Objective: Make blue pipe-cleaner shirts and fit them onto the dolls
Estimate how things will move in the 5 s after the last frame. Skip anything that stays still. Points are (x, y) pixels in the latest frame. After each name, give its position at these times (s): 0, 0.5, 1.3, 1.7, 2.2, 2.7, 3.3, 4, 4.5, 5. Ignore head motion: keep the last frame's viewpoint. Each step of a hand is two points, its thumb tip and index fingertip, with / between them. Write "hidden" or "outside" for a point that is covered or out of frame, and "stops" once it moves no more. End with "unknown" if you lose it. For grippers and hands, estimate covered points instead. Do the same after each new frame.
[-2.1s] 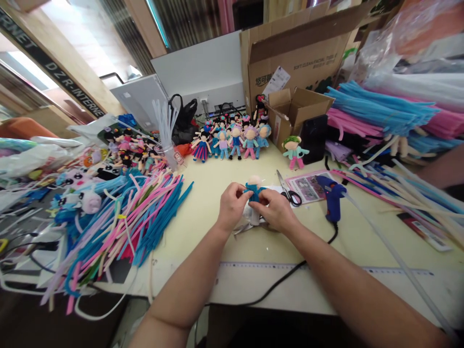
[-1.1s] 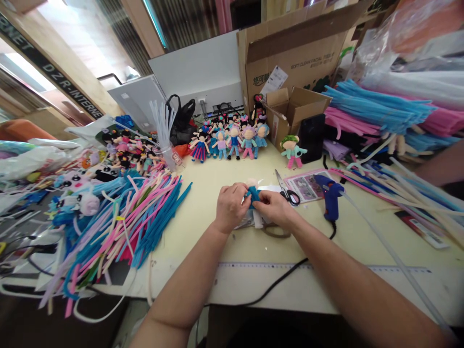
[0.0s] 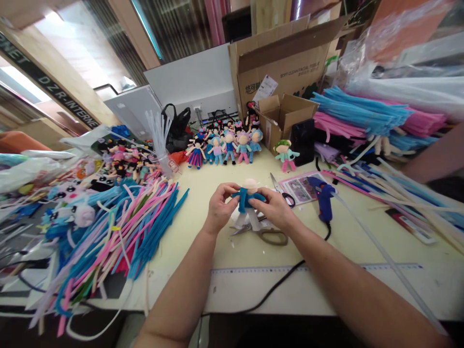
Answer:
left hand: (239, 197)/(236, 195) (246, 200)/(243, 187) (244, 199)/(242, 190) (244, 203)/(243, 193) (249, 206)/(242, 197) (246, 203)/(243, 200) (247, 203)/(247, 193) (245, 198)/(245, 194) (247, 198)/(243, 200) (240, 192)/(237, 194)
right hand: (249, 201)/(248, 197) (250, 198)/(250, 196) (249, 199)/(250, 194) (249, 200)/(249, 197) (250, 200)/(253, 199) (251, 199)/(254, 200) (254, 195)/(256, 195) (252, 196)/(257, 195) (252, 197)/(256, 195) (251, 194)/(259, 199)

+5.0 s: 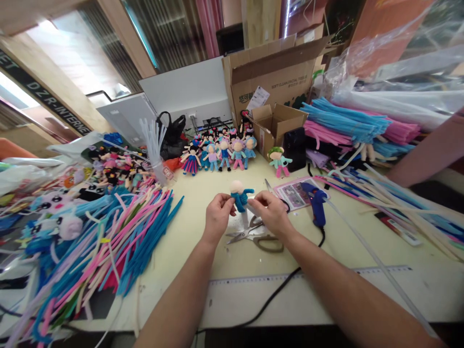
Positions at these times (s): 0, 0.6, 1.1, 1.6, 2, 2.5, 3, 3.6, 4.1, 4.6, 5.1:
right hand: (247, 201)/(254, 206) (238, 206)/(245, 209) (241, 210)/(248, 213) (242, 208)/(249, 213) (241, 212)/(248, 215) (243, 213)/(250, 217) (241, 210)/(250, 214) (239, 209)/(239, 195) (240, 210)/(241, 198) (242, 208)/(242, 200) (244, 206)/(243, 198)

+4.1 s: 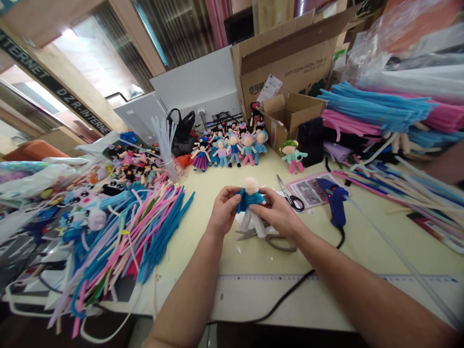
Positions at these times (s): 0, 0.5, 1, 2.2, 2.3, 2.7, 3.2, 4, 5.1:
pipe-cleaner doll with blue arms and white legs: (252, 203) (253, 204) (254, 202) (249, 203) (249, 203) (249, 202) (252, 203) (249, 213) (249, 221)
left hand: (242, 196)/(239, 192) (243, 196)/(239, 194) (245, 195)/(241, 194) (250, 199)/(248, 193) (250, 199)/(249, 193) (249, 204)/(247, 190) (245, 200)/(248, 193) (235, 195)/(236, 193) (250, 202)/(252, 198)
right hand: (251, 207)/(252, 195) (252, 205)/(252, 196) (255, 203)/(254, 195) (253, 203)/(254, 200) (254, 203)/(256, 202) (253, 202)/(254, 193) (254, 205)/(258, 192) (256, 206)/(256, 187) (254, 208)/(256, 209)

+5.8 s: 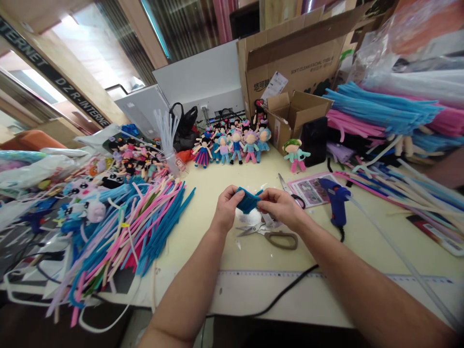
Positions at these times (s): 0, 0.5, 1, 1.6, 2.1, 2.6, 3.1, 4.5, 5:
blue woven pipe-cleaner shirt panel: (248, 200) (250, 197) (253, 194) (249, 196) (243, 193) (244, 203) (248, 207) (253, 212) (256, 212)
left hand: (245, 192)/(241, 198) (247, 195)/(248, 194) (246, 193)/(243, 185) (254, 200)/(251, 194) (250, 196)/(246, 190) (247, 200)/(243, 198) (250, 199)/(247, 200) (247, 200)/(249, 198) (248, 202)/(249, 200)
right hand: (257, 205)/(259, 203) (256, 193)/(258, 204) (259, 197)/(257, 194) (255, 203)/(260, 203) (254, 203)/(255, 201) (254, 211)/(256, 210) (256, 208)/(259, 209) (256, 202)/(255, 202) (258, 201)/(260, 208)

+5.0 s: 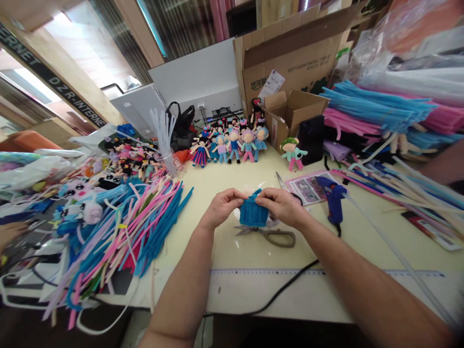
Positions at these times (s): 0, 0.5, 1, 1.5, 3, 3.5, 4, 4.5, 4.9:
pipe-cleaner doll with blue arms and white legs: (269, 221) (269, 221) (269, 221) (269, 221) (252, 213) (255, 209) (263, 208) stops
blue woven pipe-cleaner shirt panel: (254, 211) (252, 203) (254, 200) (256, 194) (261, 196) (259, 194) (269, 180) (256, 192) (259, 191)
left hand: (245, 201)/(247, 199) (247, 203)/(246, 200) (247, 202)/(243, 202) (246, 200)/(249, 188) (243, 189)/(246, 195) (257, 200)/(251, 195) (258, 212)/(259, 204) (259, 215)/(247, 206) (257, 210)/(247, 195)
right hand: (255, 200)/(257, 206) (256, 198)/(258, 200) (258, 195)/(260, 196) (259, 189)/(266, 190) (263, 188)/(264, 190) (264, 189)/(264, 193) (276, 178)/(277, 178) (266, 193)/(263, 190) (266, 190)/(264, 189)

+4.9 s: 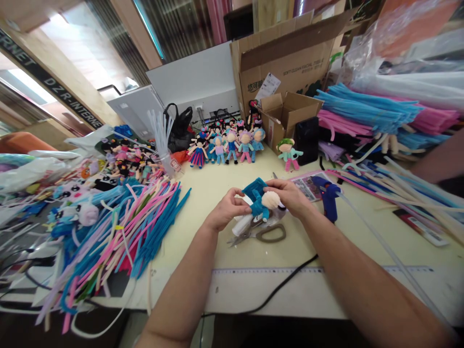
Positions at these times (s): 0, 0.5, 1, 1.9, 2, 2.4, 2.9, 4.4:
blue woven pipe-cleaner shirt panel: (255, 190) (253, 190) (247, 189) (247, 194) (247, 194) (245, 193) (248, 191) (249, 196)
left hand: (253, 210)/(244, 195) (253, 208)/(245, 191) (251, 201)/(244, 188) (245, 198)/(243, 198) (246, 198)/(243, 198) (244, 195)/(240, 199) (244, 198)/(242, 199) (247, 201)/(249, 201)
right hand: (262, 190)/(261, 189) (262, 193)/(257, 190) (256, 195)/(253, 181) (259, 204)/(254, 184) (260, 205)/(255, 183) (255, 198)/(257, 179) stops

